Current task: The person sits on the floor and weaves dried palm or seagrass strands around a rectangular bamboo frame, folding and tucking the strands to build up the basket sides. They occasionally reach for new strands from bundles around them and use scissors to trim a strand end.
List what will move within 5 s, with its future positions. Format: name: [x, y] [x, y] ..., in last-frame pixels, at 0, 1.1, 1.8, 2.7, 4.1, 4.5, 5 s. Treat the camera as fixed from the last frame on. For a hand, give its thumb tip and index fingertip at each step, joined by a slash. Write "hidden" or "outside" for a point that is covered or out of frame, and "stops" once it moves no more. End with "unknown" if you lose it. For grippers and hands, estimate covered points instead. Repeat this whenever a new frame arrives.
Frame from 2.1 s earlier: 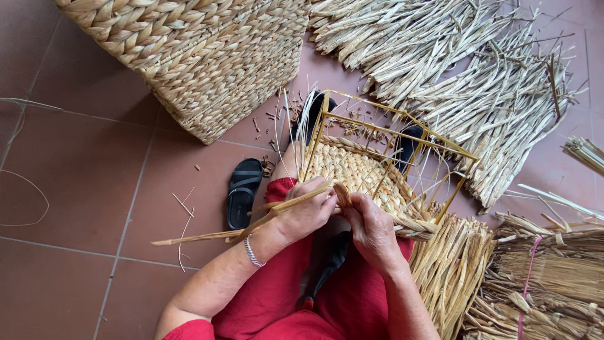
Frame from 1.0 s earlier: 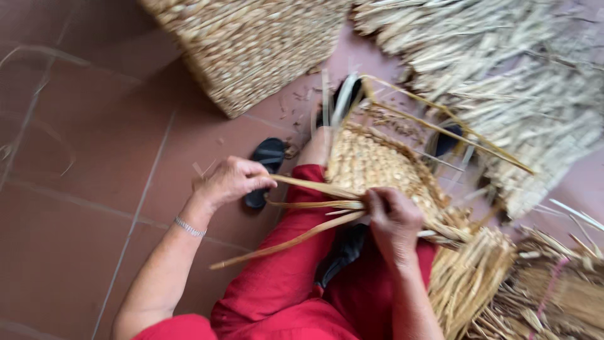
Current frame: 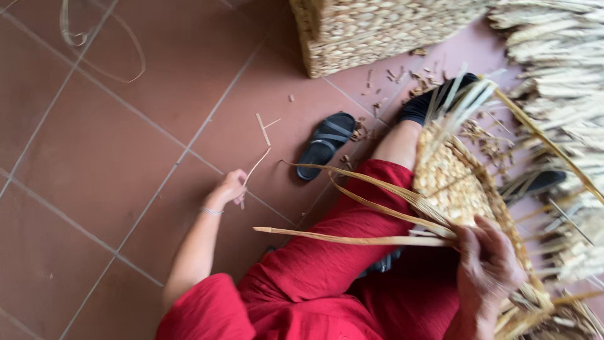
partly woven basket on rectangular frame: [481, 189] [494, 209] [493, 210] [498, 212] [498, 212] [495, 211] [484, 203]
thin pale binding strip: [257, 165] [467, 228] [475, 222] [483, 223] [389, 210] [417, 205] hidden
left hand: [248, 185]/[250, 179] [438, 214]/[437, 210] [388, 208]/[393, 198] [387, 205]/[394, 201] [400, 210]/[417, 183] [392, 195]/[406, 175] [388, 189]/[384, 181]
right hand: [465, 231]/[477, 225] [422, 245]/[426, 235] [426, 220]/[432, 219] [419, 224]/[422, 207] [410, 206]/[414, 206] [405, 207]/[413, 204] [409, 199]/[424, 193]

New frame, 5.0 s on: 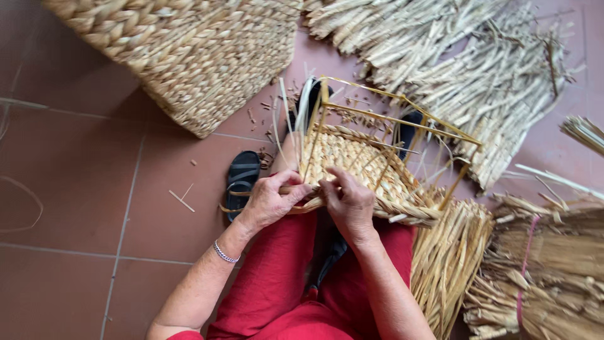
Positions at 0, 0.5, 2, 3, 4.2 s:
partly woven basket on rectangular frame: [373, 156] [357, 159] [360, 153] [360, 153] [371, 152]
dark metal scissors: hidden hidden [454, 281] [433, 243] [447, 253]
left hand: [304, 186]/[300, 181] [282, 180]/[279, 183] [345, 231]/[350, 216] [367, 221]/[363, 219] [387, 225]/[384, 221]
right hand: [322, 184]/[328, 174] [429, 260]/[429, 256] [419, 288]/[423, 256] [399, 245]/[371, 235] [423, 256]/[375, 243]

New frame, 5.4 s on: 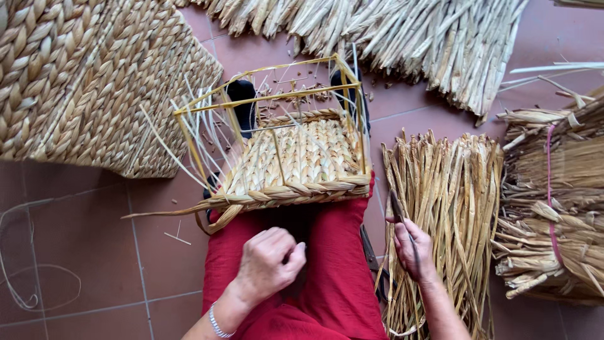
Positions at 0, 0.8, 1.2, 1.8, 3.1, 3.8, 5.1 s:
partly woven basket on rectangular frame: [283, 144] [283, 144] [283, 144] [283, 144] [281, 147] [279, 150] [300, 143]
dark metal scissors: [405, 231] [367, 259] [367, 259] hidden hidden hidden hidden
long tan dried strand: hidden hidden [411, 230] [227, 235] [198, 201] [200, 204] [283, 132]
left hand: [303, 245]/[290, 254] [283, 254]/[274, 256] [298, 242]/[291, 244] [157, 223]/[163, 211] [272, 194]/[270, 188] [256, 228]/[246, 218] [260, 164]/[262, 155]
right hand: [389, 227]/[384, 221] [383, 208]/[388, 203] [406, 207]/[405, 208] [332, 267]/[332, 258] [291, 200]/[280, 195] [274, 179]/[267, 175] [271, 181]/[267, 168]

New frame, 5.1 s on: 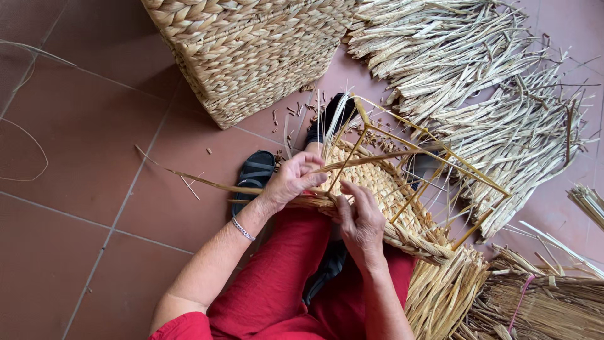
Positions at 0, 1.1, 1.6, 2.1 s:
long tan dried strand: [359, 161] [266, 167] [259, 165] [226, 125]
left hand: [322, 175]/[324, 167] [283, 190]/[278, 189] [301, 217]/[299, 203] [318, 178]/[321, 174]

